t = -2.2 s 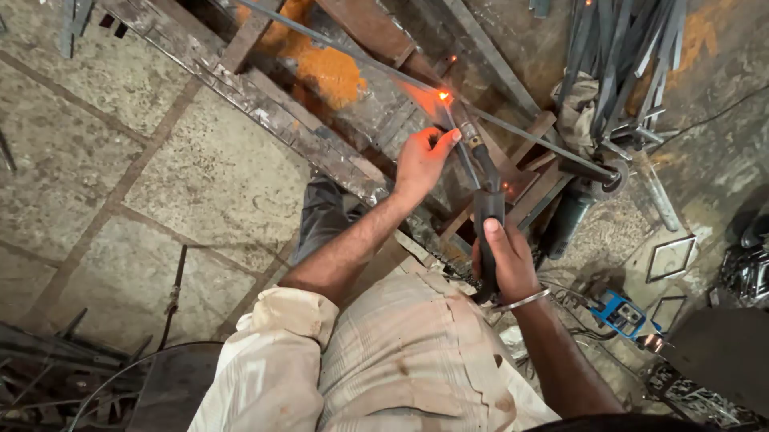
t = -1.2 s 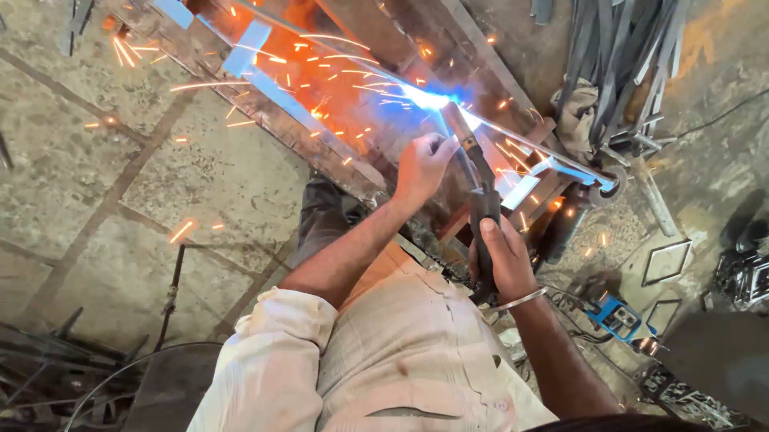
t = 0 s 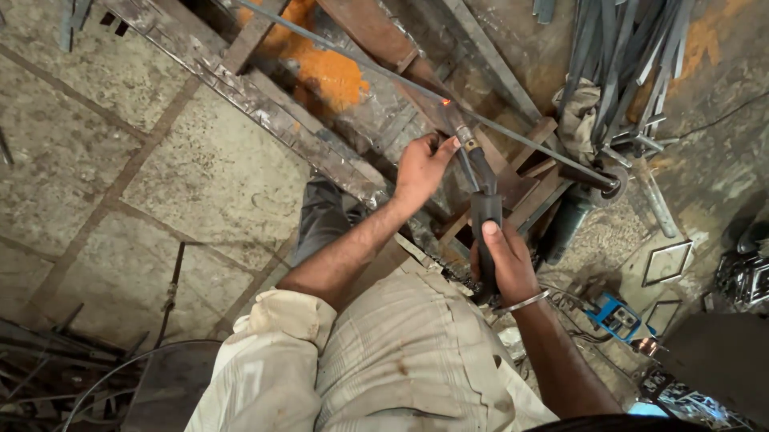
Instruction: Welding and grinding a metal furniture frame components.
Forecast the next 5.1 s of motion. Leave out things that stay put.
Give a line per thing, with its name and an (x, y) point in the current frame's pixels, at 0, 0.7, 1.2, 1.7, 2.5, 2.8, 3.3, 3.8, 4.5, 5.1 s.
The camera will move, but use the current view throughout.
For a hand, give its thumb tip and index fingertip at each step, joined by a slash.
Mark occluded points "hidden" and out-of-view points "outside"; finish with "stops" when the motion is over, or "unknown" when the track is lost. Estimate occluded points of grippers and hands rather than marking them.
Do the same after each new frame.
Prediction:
black welding torch: (484, 198) (483, 194) (524, 202) (619, 271) (554, 243) (520, 222) (520, 199) (557, 167) stops
flat steel bar with end peg: hidden hidden hidden hidden hidden hidden hidden hidden outside (607, 67)
left hand: (456, 139)/(442, 160) (455, 138)/(445, 152) (458, 133)/(434, 158) (442, 139)/(432, 159) (449, 153)/(440, 155) (435, 149)/(426, 156) (427, 127)/(421, 137) (425, 149)/(418, 153) (421, 133)/(414, 126) (629, 81)/(656, 48)
right hand: (492, 222)/(472, 224) (491, 220)/(472, 221) (529, 223)/(503, 211) (619, 294)/(579, 282) (552, 257)/(541, 263) (515, 232)/(511, 238) (515, 223)/(532, 214) (578, 185)/(597, 178) outside (672, 119)/(662, 112)

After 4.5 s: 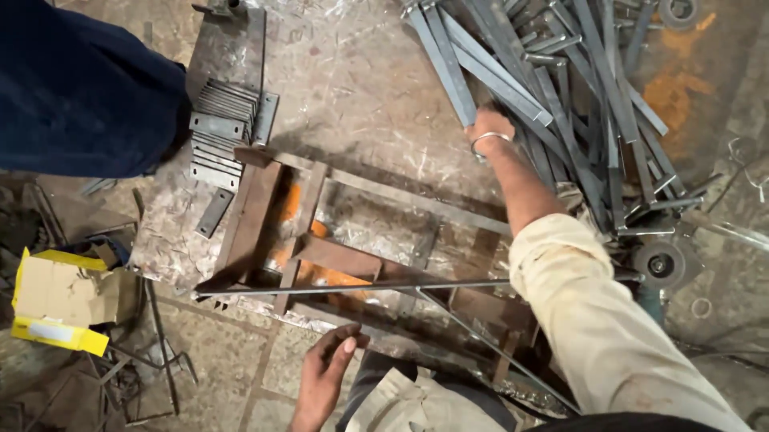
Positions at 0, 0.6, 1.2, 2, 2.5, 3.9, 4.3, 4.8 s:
teal angle grinder: (655, 286) (655, 286) (640, 268) (742, 430) (685, 409) (604, 385) (576, 365) (562, 359)
flat steel bar with end peg: (451, 66) (490, 281) (478, 304) (615, 375) outside (443, 316) (442, 317) (443, 322)
left hand: (352, 341)/(358, 328) (507, 301)/(514, 271) (467, 354)/(455, 356) (567, 424)/(543, 399) outside (425, 329)/(422, 335) stops
right hand: (465, 128)/(480, 117) (634, 321)/(635, 304) (616, 283)/(643, 271) outside/(717, 402) (728, 428)/(665, 379) (579, 407)/(627, 351) (552, 398)/(605, 344) (541, 394)/(591, 346)

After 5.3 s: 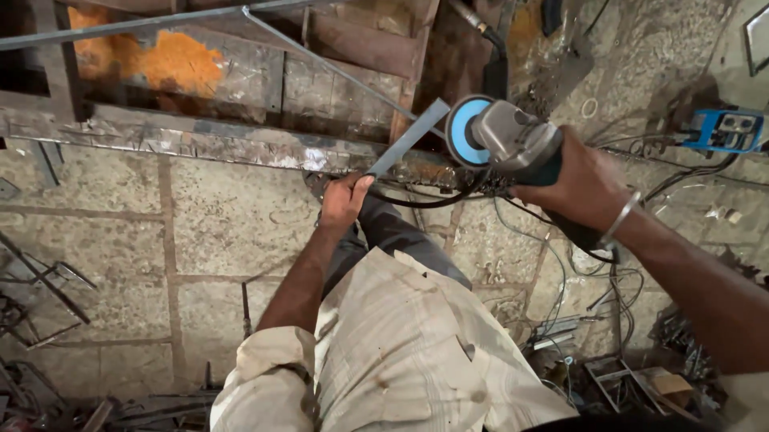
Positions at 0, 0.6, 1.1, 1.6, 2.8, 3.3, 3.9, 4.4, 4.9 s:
teal angle grinder: (532, 150) (520, 142) (517, 140) (541, 164) (523, 146) (538, 147) (528, 143) (541, 149) (571, 175)
right hand: (516, 195)/(553, 142) (508, 184)/(543, 120) (506, 184)/(541, 105) (524, 202)/(561, 143) (510, 187)/(536, 127) (524, 186)/(550, 122) (517, 187)/(547, 129) (525, 190)/(559, 115) (547, 206)/(565, 151)

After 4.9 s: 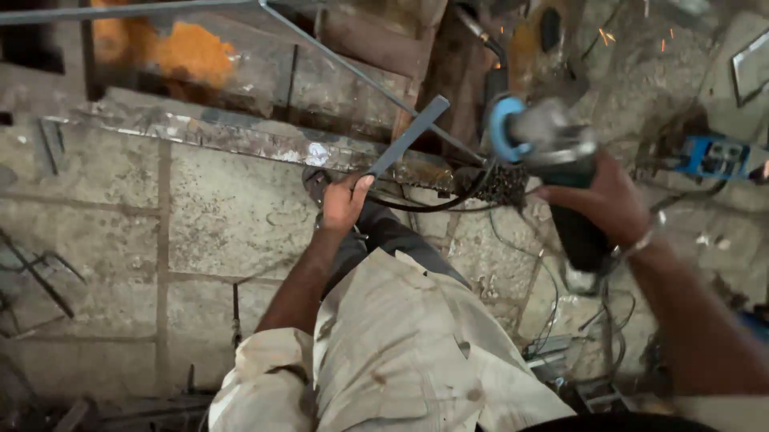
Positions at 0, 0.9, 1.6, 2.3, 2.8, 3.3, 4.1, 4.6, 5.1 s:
teal angle grinder: (562, 168) (582, 178) (562, 156) (547, 161) (536, 140) (521, 143) stops
flat steel bar with end peg: (388, 157) (602, 255) (462, 218) (419, 194) (353, 184) (272, 132) outside outside outside
left hand: (370, 179)/(365, 181) (550, 255)/(540, 221) (442, 239)/(423, 228) (410, 235)/(395, 235) (369, 229)/(364, 237) (270, 157)/(227, 160) outside outside outside
right hand: (540, 198)/(557, 146) (585, 172)/(534, 166) (561, 153)/(525, 152) (537, 184)/(515, 180) (518, 162)/(517, 166) (529, 164)/(533, 159) (263, 9)/(281, 4) (210, 5)/outside (234, 27)/(239, 11)

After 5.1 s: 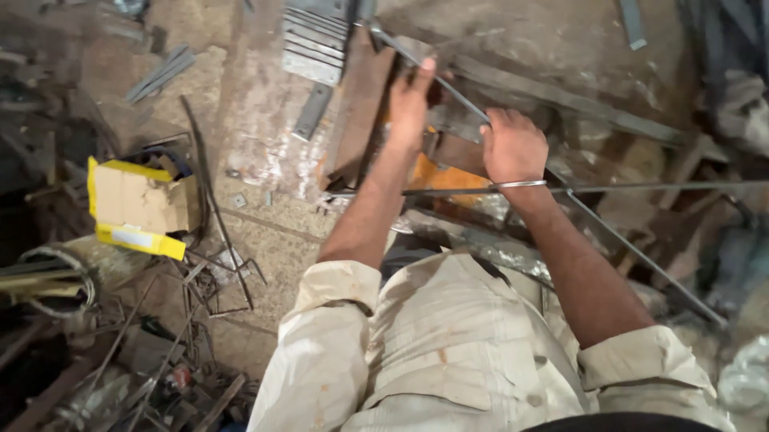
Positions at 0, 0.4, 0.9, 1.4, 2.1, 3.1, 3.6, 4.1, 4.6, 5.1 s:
flat steel bar with end peg: (466, 103) (445, 104) (444, 106) (449, 105) (476, 84) (472, 84) (469, 85) (465, 86) (463, 80) (460, 76)
left hand: (427, 62)/(427, 59) (399, 58)/(410, 59) (400, 58)/(409, 58) (412, 59)/(411, 54) (539, 147)/(516, 131) (525, 144)/(507, 124) stops
right hand: (485, 128)/(491, 116) (650, 189)/(660, 174) (610, 205)/(623, 195) (512, 208)/(520, 196) (506, 224)/(512, 214) (513, 230)/(518, 218) (514, 229)/(520, 219) (522, 218)/(530, 206) (506, 196)/(550, 155) (538, 210)/(548, 220)

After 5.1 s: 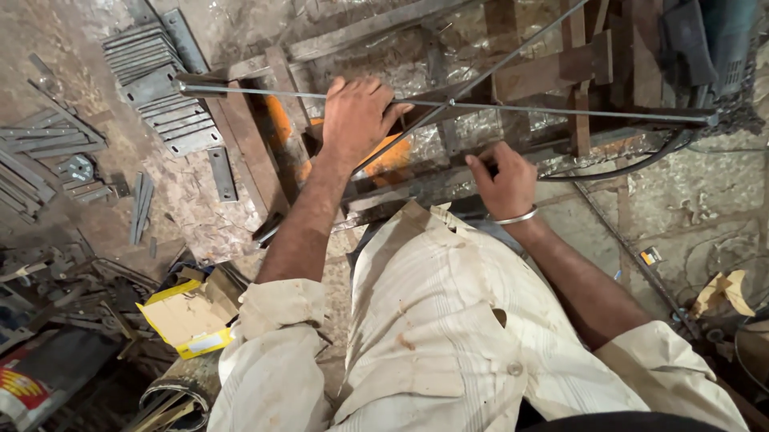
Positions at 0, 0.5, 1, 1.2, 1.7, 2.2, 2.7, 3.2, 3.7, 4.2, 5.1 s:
flat steel bar with end peg: (315, 95) (323, 92) (341, 74) (359, 61) (391, 38) (379, 19) (365, 10) (378, 15) (397, 26) (396, 39) (391, 43)
left hand: (411, 108)/(385, 105) (406, 105)/(386, 96) (394, 100)/(389, 76) (394, 89)/(397, 68) (398, 65)/(409, 46) (385, 53)/(396, 37) (372, 38)/(379, 26) (387, 46)/(399, 30) (451, 61)/(443, 41) (464, 57)/(460, 51) (482, 62)/(463, 53)
right hand: (469, 158)/(485, 160) (473, 165)/(479, 157) (506, 167)/(505, 157) (535, 183)/(531, 175) (556, 203)/(548, 196) (534, 211)/(529, 207) (544, 207)/(539, 202) (554, 201)/(548, 193) (562, 199)/(560, 190) (518, 141)/(519, 125) (496, 117)/(499, 103)

